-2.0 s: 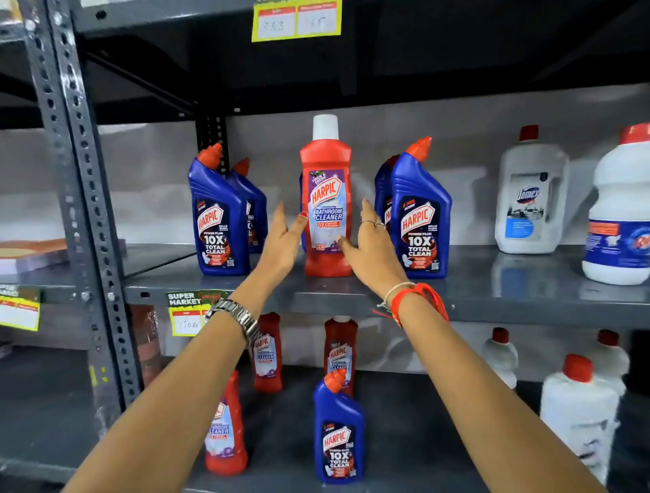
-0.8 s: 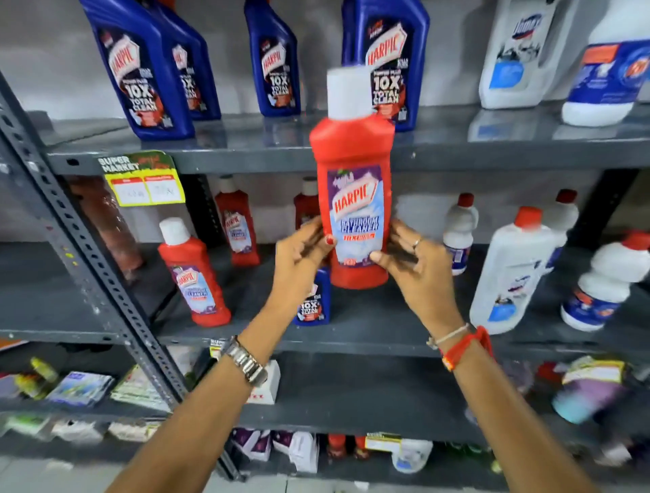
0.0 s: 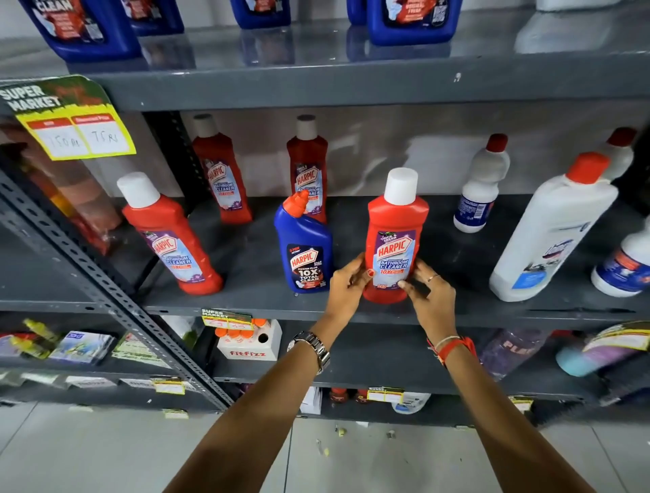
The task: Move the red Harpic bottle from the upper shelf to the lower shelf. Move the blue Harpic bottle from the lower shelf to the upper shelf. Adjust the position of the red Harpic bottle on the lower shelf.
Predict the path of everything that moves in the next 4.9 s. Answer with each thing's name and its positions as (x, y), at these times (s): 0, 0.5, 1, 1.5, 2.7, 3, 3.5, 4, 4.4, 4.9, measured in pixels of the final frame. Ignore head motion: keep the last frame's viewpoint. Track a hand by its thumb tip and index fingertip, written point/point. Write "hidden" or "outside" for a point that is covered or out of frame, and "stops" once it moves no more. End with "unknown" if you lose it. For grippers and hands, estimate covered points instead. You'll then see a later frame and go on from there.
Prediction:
red Harpic bathroom cleaner bottle: (393, 245) (391, 248) (391, 248) (391, 248) (391, 248) (391, 248) (380, 248) (310, 245) (315, 240) (315, 240)
blue Harpic toilet cleaner bottle: (304, 249) (304, 249) (300, 251) (240, 164) outside outside outside outside outside outside
left hand: (371, 273)/(368, 254) (280, 269)/(272, 255) (280, 274)/(285, 261) (209, 206)/(202, 169) outside (346, 224)/(322, 191) (357, 261)/(359, 249) (289, 257)/(293, 245) (216, 187)/(219, 166) outside
right hand: (400, 283)/(410, 258) (320, 281)/(326, 259) (312, 282)/(325, 256) (272, 222)/(291, 175) (347, 9)/outside (445, 226)/(439, 196) (395, 274)/(395, 259) (326, 269)/(329, 252) (336, 202)/(339, 174) (279, 14)/outside

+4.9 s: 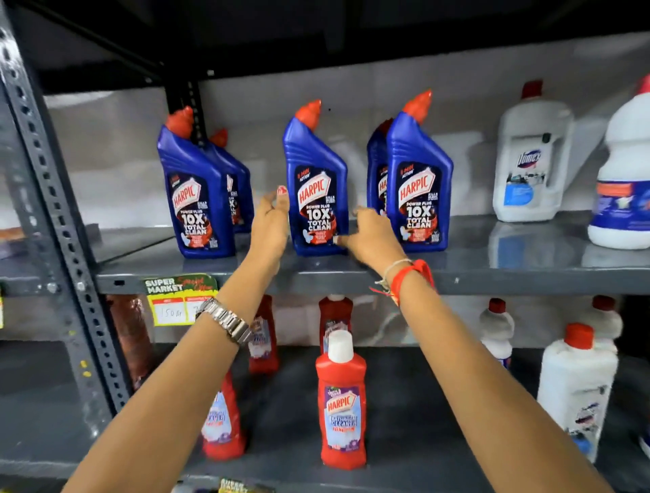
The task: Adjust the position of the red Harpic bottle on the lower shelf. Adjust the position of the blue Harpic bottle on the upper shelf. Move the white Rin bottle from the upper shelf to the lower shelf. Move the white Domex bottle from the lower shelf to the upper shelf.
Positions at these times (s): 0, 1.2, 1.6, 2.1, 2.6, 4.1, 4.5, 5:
blue Harpic toilet cleaner bottle: (316, 187) (337, 199) stops
white Rin bottle with red cap: (626, 171) outside outside outside (582, 357) (522, 418) stops
large white Domex bottle: (577, 391) (577, 391) (577, 391) (577, 391) (577, 391) (556, 396) (592, 426) outside
left hand: (284, 187)/(286, 195) (511, 160)/(523, 161) outside outside (565, 375)/(553, 369) (568, 429)/(552, 403) (602, 467)/(582, 427) outside
right hand: (333, 239)/(346, 224) (636, 226)/outside (634, 228)/(645, 200) outside (568, 430)/(563, 374) (594, 426)/(590, 418) outside outside

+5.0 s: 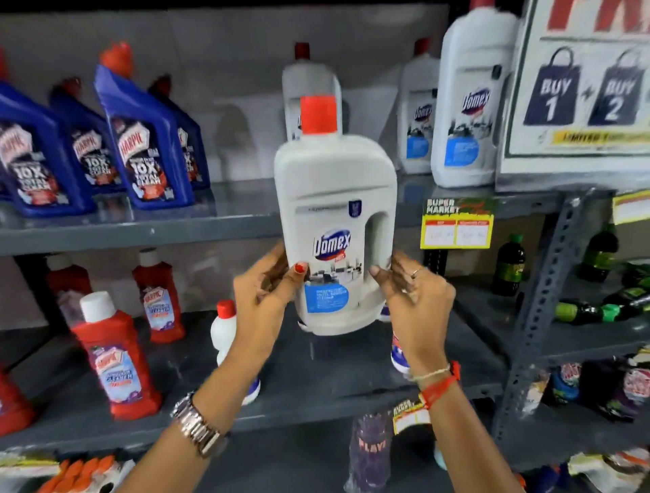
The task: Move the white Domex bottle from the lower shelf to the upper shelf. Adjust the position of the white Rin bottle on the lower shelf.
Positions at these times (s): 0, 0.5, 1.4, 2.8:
white Rin bottle with red cap: (227, 341) (227, 341) (227, 341) (253, 342)
large white Domex bottle: (336, 226) (328, 76) (322, 116) (337, 163)
left hand: (303, 264)/(302, 237) (291, 95)/(298, 92) (293, 123)/(299, 117) (249, 354)/(249, 344)
right hand: (371, 265)/(379, 258) (362, 119)/(369, 121) (348, 171)/(351, 146) (257, 386)/(267, 356)

